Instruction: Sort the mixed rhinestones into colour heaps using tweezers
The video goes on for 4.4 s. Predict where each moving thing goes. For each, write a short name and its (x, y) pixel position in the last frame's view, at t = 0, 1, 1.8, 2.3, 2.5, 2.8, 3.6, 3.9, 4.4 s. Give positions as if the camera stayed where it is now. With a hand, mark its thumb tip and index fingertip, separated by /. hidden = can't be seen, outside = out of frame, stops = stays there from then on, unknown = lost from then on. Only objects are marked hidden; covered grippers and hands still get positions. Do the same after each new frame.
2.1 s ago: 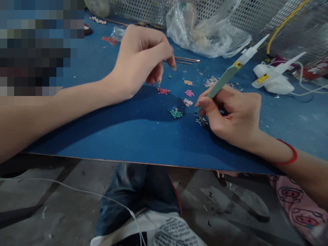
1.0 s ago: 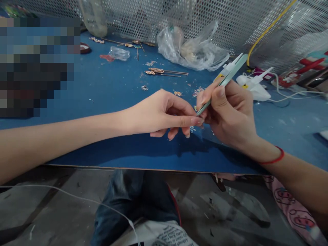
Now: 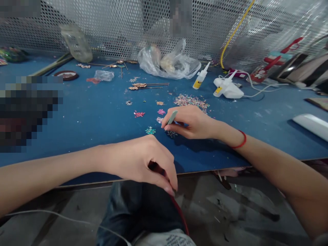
mint green tweezers: (171, 120) (182, 130) (183, 129) (183, 131) (183, 133) (186, 122) (168, 107) (166, 108) (168, 103)
left hand: (174, 195)/(177, 199) (144, 96)/(145, 102) (145, 98)/(145, 104) (173, 130)/(186, 114) (177, 133)/(198, 121) (179, 126)/(197, 117) (169, 137)/(161, 139) (167, 153)/(142, 143) (171, 142)/(147, 140)
right hand: (166, 130)/(165, 130) (168, 134)/(171, 139) (169, 132)/(171, 137) (169, 130)/(171, 138) (174, 131)/(165, 137) (172, 127)/(170, 129) (155, 123)/(166, 125) (159, 121)/(166, 126) (160, 116)/(165, 122)

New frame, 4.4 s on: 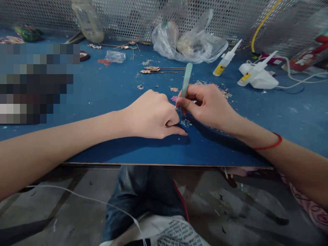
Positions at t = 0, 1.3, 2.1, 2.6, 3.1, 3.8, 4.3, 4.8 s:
mint green tweezers: (185, 86) (184, 92) (183, 93) (180, 95) (180, 96) (191, 85) (205, 80) (208, 79)
left hand: (183, 131)/(157, 126) (181, 137)/(152, 129) (183, 135)/(153, 130) (183, 135)/(152, 130) (183, 135)/(152, 131) (183, 133)/(155, 131) (177, 138)/(154, 135) (179, 140)/(158, 135)
right hand: (173, 101)/(178, 109) (170, 105)/(175, 111) (168, 107)/(178, 113) (166, 107)/(178, 114) (164, 108)/(179, 115) (171, 99)/(184, 107) (183, 91)/(191, 103) (186, 89)/(192, 101)

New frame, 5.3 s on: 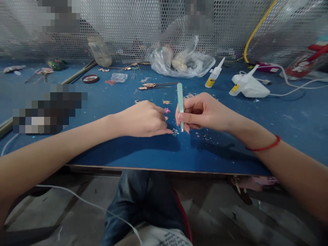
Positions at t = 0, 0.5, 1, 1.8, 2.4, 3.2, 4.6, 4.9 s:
mint green tweezers: (181, 107) (201, 153) (205, 140) (222, 98) (218, 98) (212, 103) (194, 124) (192, 128)
left hand: (172, 133)/(155, 129) (170, 121)/(157, 127) (194, 184)/(192, 172) (158, 127)/(168, 127) (155, 135)/(168, 131) (154, 132)/(165, 130) (154, 135)/(163, 134) (154, 139)/(162, 135)
right hand: (172, 122)/(181, 125) (214, 187)/(210, 183) (206, 168)/(202, 167) (215, 111)/(207, 112) (206, 111)/(198, 113) (201, 117)/(193, 119) (187, 138)/(182, 139) (184, 145)/(185, 147)

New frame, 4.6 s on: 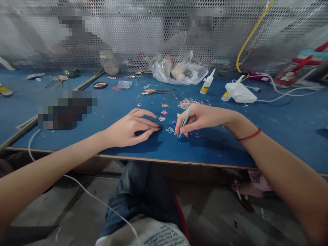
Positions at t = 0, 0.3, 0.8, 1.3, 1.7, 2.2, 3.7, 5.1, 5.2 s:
mint green tweezers: (184, 122) (183, 125) (168, 130) (167, 130) (168, 130) (169, 129) (177, 131) stops
left hand: (152, 131)/(160, 131) (152, 134)/(159, 132) (146, 125)/(152, 129) (149, 125)/(158, 125) (149, 125)/(157, 126) stops
right hand: (178, 133)/(176, 135) (175, 138)/(178, 141) (162, 138)/(171, 143) (160, 140)/(171, 146) (163, 139)/(173, 147) (164, 140)/(172, 145) (171, 146)/(176, 148) stops

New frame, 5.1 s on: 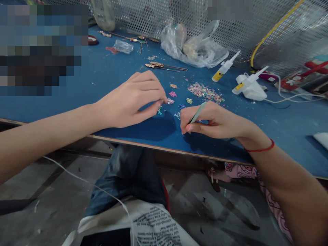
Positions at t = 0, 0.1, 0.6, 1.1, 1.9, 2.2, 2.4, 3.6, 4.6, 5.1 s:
mint green tweezers: (195, 117) (196, 119) (204, 121) (201, 118) (200, 114) (200, 115) (200, 115) (217, 122) (208, 120) (193, 122)
right hand: (185, 133)/(186, 136) (185, 134)/(186, 138) (187, 137)/(186, 140) (186, 132)/(187, 139) (186, 132)/(187, 136) (188, 132)/(189, 137) (188, 132)/(189, 137) (209, 148)/(208, 155) (199, 136)/(196, 140) (188, 139)/(189, 141)

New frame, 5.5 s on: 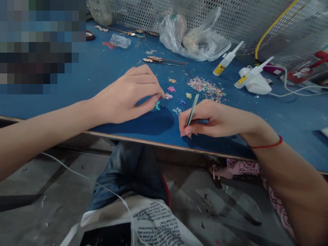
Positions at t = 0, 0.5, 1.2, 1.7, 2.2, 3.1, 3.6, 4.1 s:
mint green tweezers: (191, 115) (189, 112) (209, 115) (220, 151) (217, 150) (216, 152) (210, 151) (216, 154)
right hand: (182, 134)/(188, 138) (182, 131)/(185, 135) (192, 136)/(198, 134) (204, 153)/(192, 147) (202, 151)/(190, 147) (205, 154)/(189, 146) (194, 147)/(181, 148) (201, 156)/(186, 148)

